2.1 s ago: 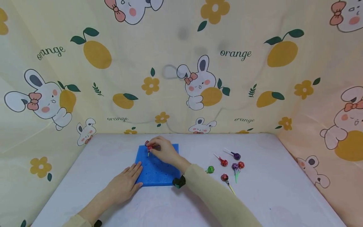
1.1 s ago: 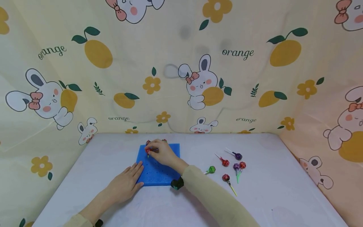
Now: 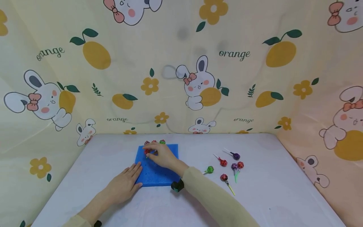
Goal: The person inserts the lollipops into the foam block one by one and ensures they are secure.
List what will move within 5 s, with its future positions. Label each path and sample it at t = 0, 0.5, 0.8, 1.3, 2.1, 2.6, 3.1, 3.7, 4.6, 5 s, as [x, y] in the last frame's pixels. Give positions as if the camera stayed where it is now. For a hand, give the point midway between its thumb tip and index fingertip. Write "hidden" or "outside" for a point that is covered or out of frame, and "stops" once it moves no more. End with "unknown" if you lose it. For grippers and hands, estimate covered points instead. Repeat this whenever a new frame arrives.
red lollipop: [147, 151] [148, 159] [148, 159] [147, 159] [146, 153] [145, 153] [146, 154] stops
right hand: [148, 151] [155, 150] [159, 151] [149, 157] [146, 152] [147, 153] [148, 154] [167, 151] [200, 155] [210, 162]

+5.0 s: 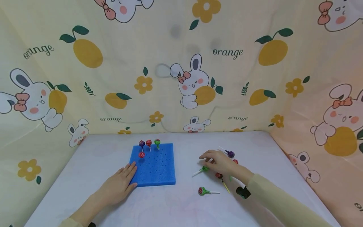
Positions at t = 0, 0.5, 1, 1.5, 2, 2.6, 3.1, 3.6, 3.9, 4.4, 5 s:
green lollipop: [204, 169] [205, 169] [205, 169] [204, 169] [199, 164] [189, 156] [175, 152] [165, 148] [159, 147] [152, 146] [150, 147]
right hand: [205, 161] [209, 167] [208, 168] [208, 167] [202, 162] [192, 154] [178, 151] [166, 149] [162, 147] [155, 145] [152, 147]

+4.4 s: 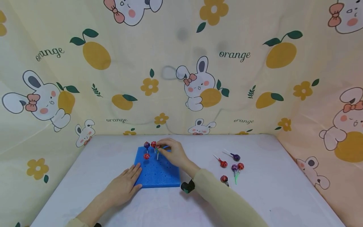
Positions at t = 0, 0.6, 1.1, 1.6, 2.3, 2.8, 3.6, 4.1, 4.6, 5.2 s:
right hand: [160, 146] [157, 148] [156, 149] [156, 150] [155, 151] [155, 151] [155, 151] [158, 150] [175, 150] [207, 155]

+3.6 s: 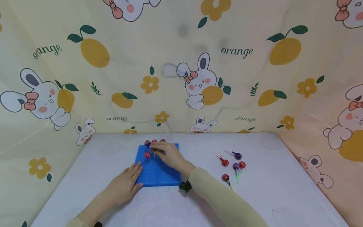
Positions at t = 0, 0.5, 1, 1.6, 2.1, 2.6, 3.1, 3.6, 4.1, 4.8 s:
dark red lollipop with yellow stick: [225, 178] [225, 178] [225, 178] [225, 178] [225, 178] [226, 178] [226, 178] [226, 178] [226, 170] [212, 159]
right hand: [156, 149] [158, 149] [176, 149] [209, 154] [227, 166] [228, 176] [228, 178] [229, 178] [228, 172] [213, 161]

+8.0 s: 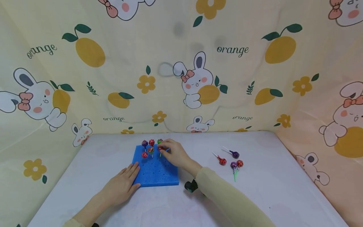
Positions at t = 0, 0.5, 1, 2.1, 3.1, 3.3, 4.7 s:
green and red lollipop with white stick: [206, 193] [206, 193] [206, 193] [206, 193] [206, 193] [206, 193] [204, 185]
right hand: [162, 148] [161, 148] [161, 148] [190, 157] [207, 189] [208, 192] [206, 186]

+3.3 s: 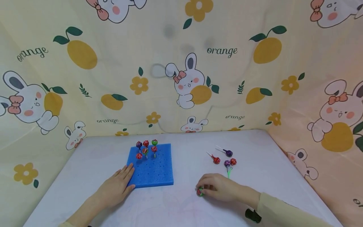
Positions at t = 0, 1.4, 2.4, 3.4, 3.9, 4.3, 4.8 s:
green and red lollipop with white stick: [200, 191] [198, 184] [182, 171] [157, 161] [150, 157] stops
right hand: [202, 190] [200, 184] [183, 171] [157, 163] [152, 158] stops

